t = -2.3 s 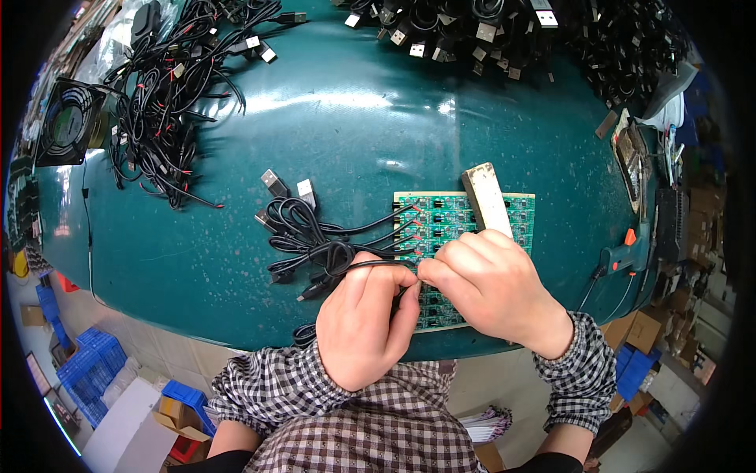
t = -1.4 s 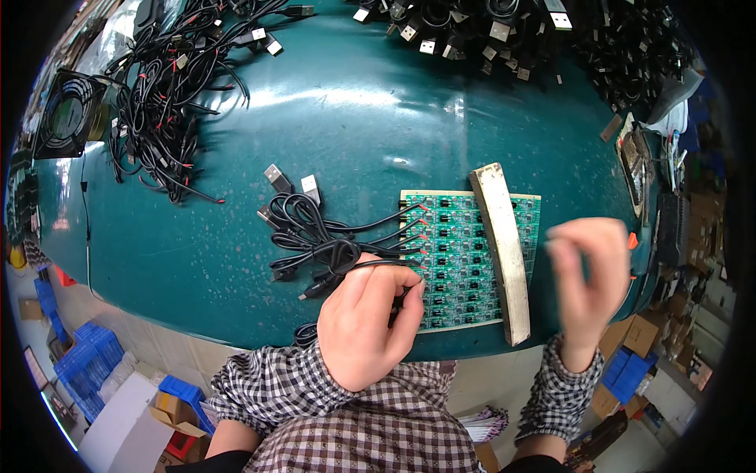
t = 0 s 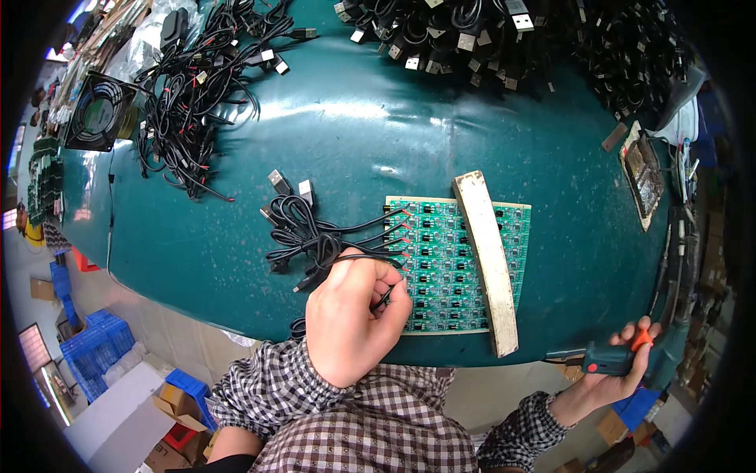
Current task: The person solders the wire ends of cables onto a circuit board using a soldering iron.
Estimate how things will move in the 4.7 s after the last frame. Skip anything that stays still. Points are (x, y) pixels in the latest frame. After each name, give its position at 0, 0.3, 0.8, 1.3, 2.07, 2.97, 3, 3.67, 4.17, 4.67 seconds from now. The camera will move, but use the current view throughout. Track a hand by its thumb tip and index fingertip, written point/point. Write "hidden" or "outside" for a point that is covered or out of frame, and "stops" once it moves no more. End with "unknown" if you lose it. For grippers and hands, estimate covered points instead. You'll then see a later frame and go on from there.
green soldering gun: (656, 355) (632, 366) (582, 376) (535, 388) (676, 345) (531, 391) (531, 391) (521, 391) stops
right hand: (645, 344)/(651, 325) (603, 369)/(616, 341) (557, 397)/(560, 354) (510, 403)/(501, 377) (662, 321)/(665, 304) (503, 404)/(498, 381) (501, 403)/(496, 381) (485, 403)/(491, 384) stops

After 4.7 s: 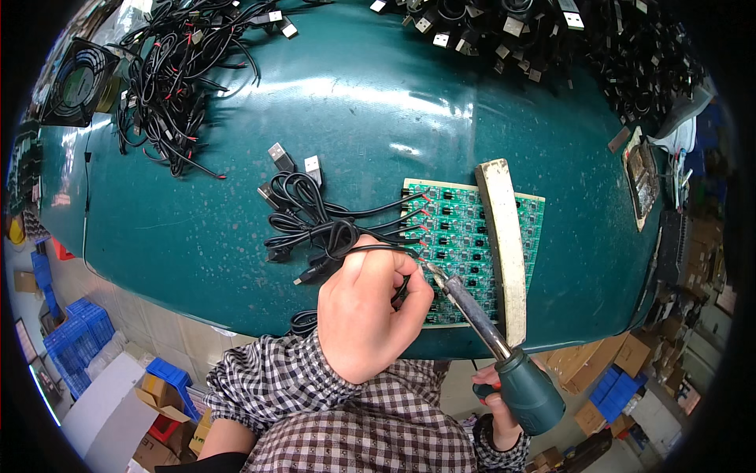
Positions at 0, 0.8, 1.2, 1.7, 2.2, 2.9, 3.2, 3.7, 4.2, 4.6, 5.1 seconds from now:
green soldering gun: (524, 383) (526, 384) (526, 383) (529, 386) (542, 382) (586, 355) (603, 325) (610, 246) (612, 264) (606, 309) (609, 358)
bundled black USB cable: (304, 320) (303, 320) (304, 320) (304, 320) (303, 321) (390, 278) (363, 290) (314, 312) stops
bundled black USB cable: hidden hidden hidden hidden hidden hidden hidden outside (186, 64) (202, 207) (202, 279)
left hand: (417, 273)/(407, 271) (417, 273)/(405, 273) (414, 276)/(405, 271) (413, 276)/(405, 272) (413, 276)/(406, 268) (361, 300)/(379, 282) (307, 283)/(334, 260) (273, 26)/(271, 19) (204, 67)/(183, 50) (200, 217)/(175, 186) (203, 207)/(215, 198)
right hand: (489, 394)/(494, 371) (481, 397)/(497, 374) (489, 394)/(493, 377) (491, 396)/(492, 381) (509, 392)/(501, 378) (579, 369)/(562, 339) (602, 334)/(586, 312) (606, 311)/(589, 288) (609, 309)/(592, 289) (606, 312)/(594, 293) (592, 365)/(593, 334)

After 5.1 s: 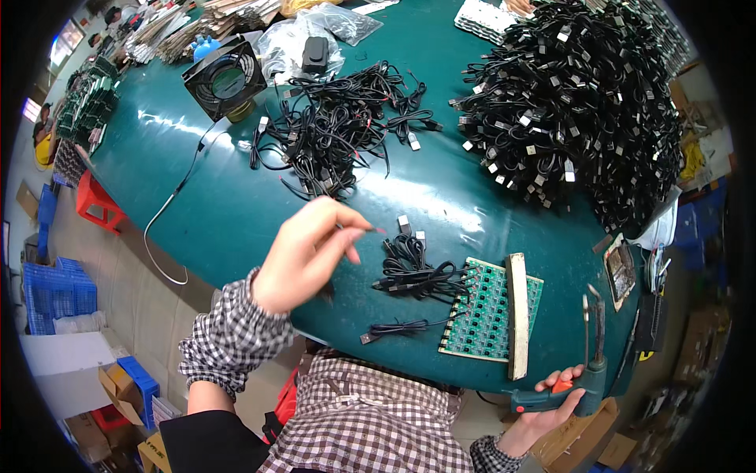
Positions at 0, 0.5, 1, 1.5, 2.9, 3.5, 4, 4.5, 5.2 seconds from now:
green soldering gun: (589, 381) (531, 351) (524, 361) (516, 373) (534, 391) (531, 403) (533, 405) (530, 400) (532, 407)
bundled black USB cable: (330, 281) (440, 354) (445, 368) (438, 373) (417, 328) (443, 318) (450, 311) (441, 323) (442, 319)
left hand: (353, 234)/(362, 232) (450, 353)/(455, 348) (456, 366)/(461, 358) (452, 376)/(456, 368) (431, 333)/(433, 326) (450, 317)/(451, 310) (455, 313)/(454, 307) (449, 322)/(445, 316) (450, 319)/(448, 311)
right hand: (576, 386)/(575, 367) (471, 359)/(494, 336) (469, 369)/(492, 349) (467, 372)/(484, 358) (492, 390)/(508, 376) (512, 408)/(500, 395) (508, 412)/(498, 401) (510, 403)/(508, 387) (515, 413)/(508, 395)

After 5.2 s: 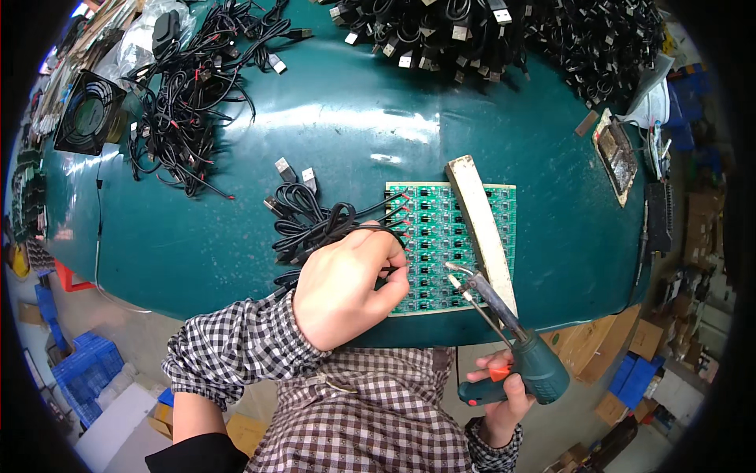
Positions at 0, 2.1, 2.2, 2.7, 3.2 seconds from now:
green soldering gun: (536, 362) (516, 377) (517, 377) (521, 375) (529, 369)
right hand: (514, 375)/(506, 346) (480, 385)/(480, 380) (479, 385)/(479, 380) (486, 386)/(482, 374) (501, 378)/(489, 355)

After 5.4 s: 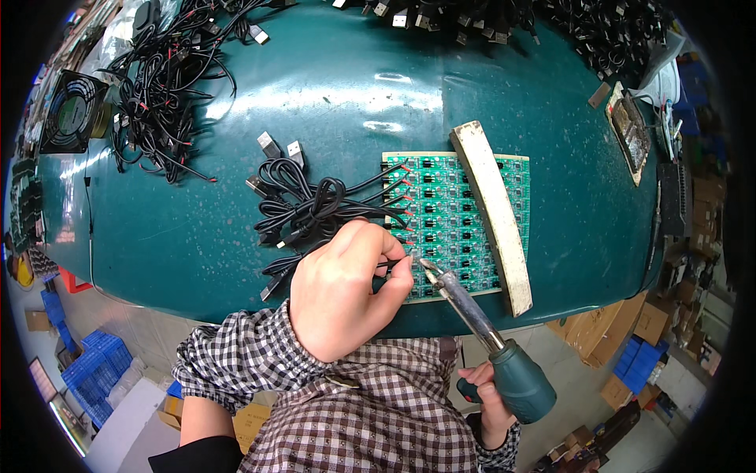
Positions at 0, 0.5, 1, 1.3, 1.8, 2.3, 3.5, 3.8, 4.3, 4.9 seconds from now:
green soldering gun: (519, 376) (594, 325) (620, 232) (618, 234) (618, 241) (614, 244) (607, 258) (609, 257) (609, 251) (623, 257)
left hand: (402, 263)/(392, 256) (401, 258)/(391, 252) (410, 264)/(409, 240) (398, 263)/(409, 239) (236, 164)/(233, 102) unknown
right hand: (475, 380)/(476, 375) (589, 335)/(567, 317) (621, 259)/(602, 244) (618, 259)/(601, 245) (620, 262)/(602, 248) (615, 269)/(598, 255) (613, 273)/(593, 258) (611, 273)/(592, 258) (612, 267)/(597, 256) (628, 262)/(611, 247)

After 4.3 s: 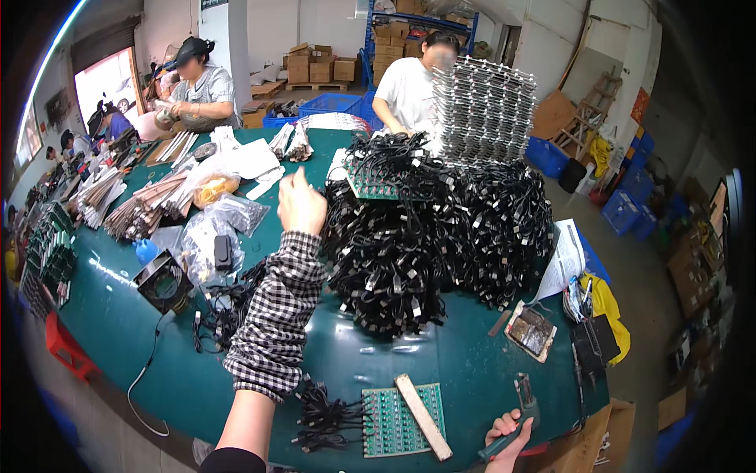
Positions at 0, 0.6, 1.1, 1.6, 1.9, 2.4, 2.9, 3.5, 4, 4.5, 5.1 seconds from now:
green soldering gun: (527, 409) (528, 408) (532, 413) (533, 414) (531, 411) (531, 413) (506, 437) (469, 446) (464, 450) (457, 470) (467, 470)
bundled black USB cable: hidden (298, 312) (298, 312) (331, 343) (329, 349) (334, 350) (342, 403) outside (392, 467) (365, 455) (361, 432)
left hand: (309, 190)/(300, 170) (353, 455)/(363, 415) (278, 360)/(281, 342) (327, 351)/(337, 343) (317, 357)/(323, 346) (342, 328)/(329, 329) (361, 396)/(361, 387) (402, 466)/(403, 462) (404, 468)/(400, 463) (366, 462)/(366, 457) (369, 436)/(367, 431)
right hand: (534, 417)/(517, 416) (533, 408)/(517, 406) (536, 416)/(521, 414) (536, 416)/(522, 415) (534, 416)/(519, 414) (532, 414)/(517, 410) (475, 449)/(482, 429) (420, 457)/(437, 440) (417, 462)/(433, 446) (411, 470)/(424, 462) outside/(446, 462)

